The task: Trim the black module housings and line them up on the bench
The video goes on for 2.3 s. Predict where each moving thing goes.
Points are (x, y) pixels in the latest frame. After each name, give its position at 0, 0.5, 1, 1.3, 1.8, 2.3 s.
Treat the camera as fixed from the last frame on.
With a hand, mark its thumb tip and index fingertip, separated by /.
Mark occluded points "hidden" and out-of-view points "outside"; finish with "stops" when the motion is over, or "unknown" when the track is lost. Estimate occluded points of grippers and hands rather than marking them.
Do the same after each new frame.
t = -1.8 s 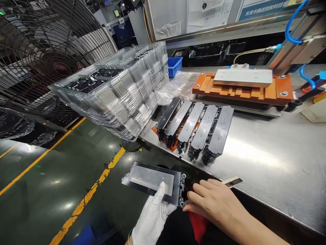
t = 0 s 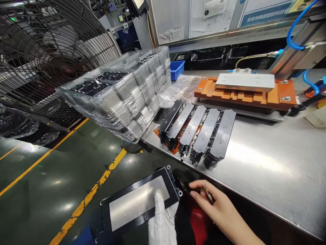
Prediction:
black module housing with silver panel: hidden (153, 211) (197, 232) outside outside outside
slim metal trimming knife: (203, 193) (206, 202) (258, 222) (285, 238) outside outside
right hand: (190, 195)/(187, 185) (191, 184)/(181, 188) (231, 199)/(221, 213) (252, 205)/(244, 223) (283, 206)/(249, 191) (324, 214)/(307, 200)

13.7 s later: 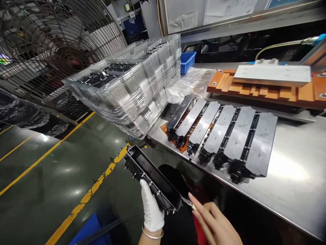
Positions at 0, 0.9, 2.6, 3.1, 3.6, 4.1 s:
black module housing with silver panel: (153, 180) (175, 210) (148, 201) (175, 195) (190, 218) (193, 218)
slim metal trimming knife: (190, 203) (196, 184) hidden (220, 200) (215, 209) (212, 210)
left hand: (151, 184)/(143, 176) (163, 205)/(171, 196) (129, 191)/(152, 176) (175, 217)/(169, 182) (179, 224)/(180, 194) (186, 233)/(184, 192)
right hand: (195, 220)/(188, 197) (200, 190)/(194, 177) unknown

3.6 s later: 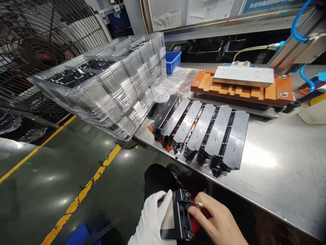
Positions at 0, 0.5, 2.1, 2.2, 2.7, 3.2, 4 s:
black module housing with silver panel: (176, 215) (178, 215) (173, 206) (173, 206) (157, 195) (156, 197) (157, 201)
slim metal trimming knife: (198, 204) (194, 205) hidden (197, 215) (192, 217) (186, 223) (199, 205)
left hand: (165, 223)/(165, 193) (172, 230)/(169, 191) (164, 214)/(166, 187) (166, 214)/(165, 187) (151, 198)/(165, 178) (151, 196)/(169, 181) (150, 205)/(171, 186)
right hand: (189, 205)/(198, 214) (199, 202)/(200, 216) unknown

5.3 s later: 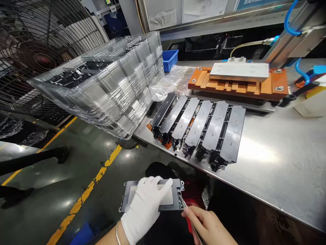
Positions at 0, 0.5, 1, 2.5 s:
slim metal trimming knife: (190, 217) (192, 211) (194, 205) (193, 200)

